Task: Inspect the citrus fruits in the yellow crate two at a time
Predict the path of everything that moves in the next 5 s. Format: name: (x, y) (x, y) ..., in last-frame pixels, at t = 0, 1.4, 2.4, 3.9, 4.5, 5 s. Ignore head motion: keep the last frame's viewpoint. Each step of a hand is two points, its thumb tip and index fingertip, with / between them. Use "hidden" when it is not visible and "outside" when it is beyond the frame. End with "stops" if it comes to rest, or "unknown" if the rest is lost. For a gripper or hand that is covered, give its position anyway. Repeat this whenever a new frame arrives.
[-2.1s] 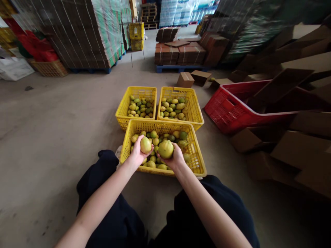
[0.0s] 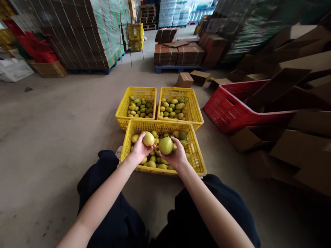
large yellow-green lemon: (165, 145) (167, 141) (163, 146) (167, 138) (172, 143) (168, 141)
left hand: (146, 133)/(152, 135) (160, 144)/(157, 131) (146, 135)/(157, 143) (152, 135)/(151, 131) (144, 132)/(150, 130) (145, 131)/(148, 128)
right hand: (170, 138)/(164, 139) (161, 144)/(170, 136) (165, 138)/(157, 143) (164, 140)/(167, 133) (176, 134)/(169, 132) (173, 133)/(168, 130)

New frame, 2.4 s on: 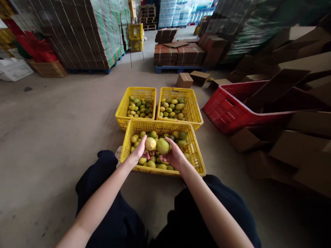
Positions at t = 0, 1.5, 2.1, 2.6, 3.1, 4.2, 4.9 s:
small yellow lemon: (151, 144) (152, 136) (145, 140) stops
large yellow-green lemon: (163, 146) (167, 138) (171, 143) (168, 141) stops
left hand: (146, 135)/(156, 143) (151, 135)/(151, 131) (143, 132)/(149, 130) stops
right hand: (164, 138)/(156, 143) (164, 140)/(167, 133) (175, 134)/(168, 132) (172, 133)/(168, 130) (171, 133)/(167, 129) (170, 133)/(165, 132) (170, 131)/(166, 132)

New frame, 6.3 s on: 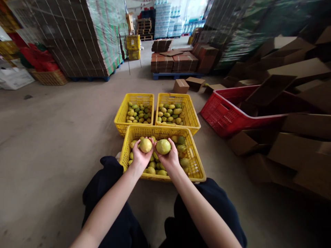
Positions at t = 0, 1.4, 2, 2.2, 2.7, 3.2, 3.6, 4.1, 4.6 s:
left hand: (142, 140)/(146, 137) (156, 147)/(152, 135) (153, 142)/(147, 132) (144, 136)/(145, 134) (140, 135)/(147, 133) (140, 135)/(147, 129) (139, 136)/(144, 131) stops
right hand: (167, 138)/(164, 139) (159, 147)/(161, 136) (156, 146)/(160, 134) (161, 141)/(163, 135) (170, 135)/(161, 138) (170, 135)/(163, 133) (172, 137)/(166, 134) stops

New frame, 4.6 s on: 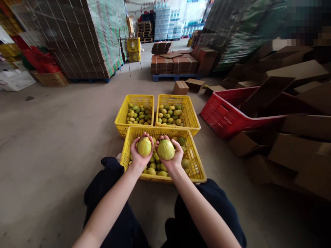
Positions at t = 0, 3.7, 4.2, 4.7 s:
left hand: (141, 138)/(143, 134) (130, 170)/(129, 166) (137, 151)/(138, 150) (142, 152)/(143, 147)

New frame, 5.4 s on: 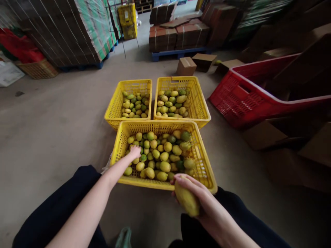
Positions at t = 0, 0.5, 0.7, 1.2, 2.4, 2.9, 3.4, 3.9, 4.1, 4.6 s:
elongated yellow lemon: (187, 198) (202, 193) (209, 192) (191, 173) (166, 164) (163, 165) (158, 179) (161, 171) stops
large green lemon with pale patch: hidden hidden (137, 145) (141, 136) (136, 160) (136, 163) (135, 166) (143, 160) stops
left hand: (146, 156)/(144, 152) (141, 157)/(143, 148) (144, 154)/(143, 148) (140, 131)/(146, 137) (149, 176)/(138, 147) (148, 178)/(141, 151) (134, 154)/(146, 158) (137, 144)/(152, 165) (136, 144)/(151, 166) (137, 144)/(149, 165)

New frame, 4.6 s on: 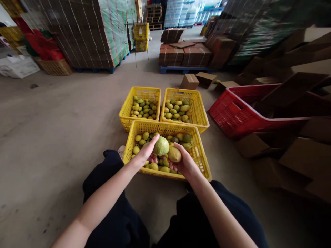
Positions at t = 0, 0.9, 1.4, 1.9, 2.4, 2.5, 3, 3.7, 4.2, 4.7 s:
elongated yellow lemon: (174, 154) (182, 142) (183, 141) (178, 142) (178, 148) (177, 149) (176, 142) (155, 138) (154, 145) (149, 143)
large green lemon with pale patch: (160, 146) (166, 141) (165, 136) (155, 137) (155, 138) (157, 140) (157, 146) (154, 159) (168, 146) (164, 150)
left hand: (159, 133)/(165, 150) (173, 151)/(167, 133) (169, 143)/(160, 131) (150, 128)/(159, 131) (149, 131)/(160, 132) (151, 131)/(161, 132) (153, 133)/(160, 136) (148, 129)/(156, 132) (150, 131)/(159, 140) (142, 127)/(151, 133)
right hand: (173, 143)/(168, 154) (173, 146)/(186, 137) (175, 147)/(187, 139) (184, 140)/(179, 140) (181, 138)/(177, 141) (180, 139)/(176, 141) (173, 142)/(177, 133) (155, 164)/(153, 152) (161, 152)/(171, 137) (156, 156)/(165, 140)

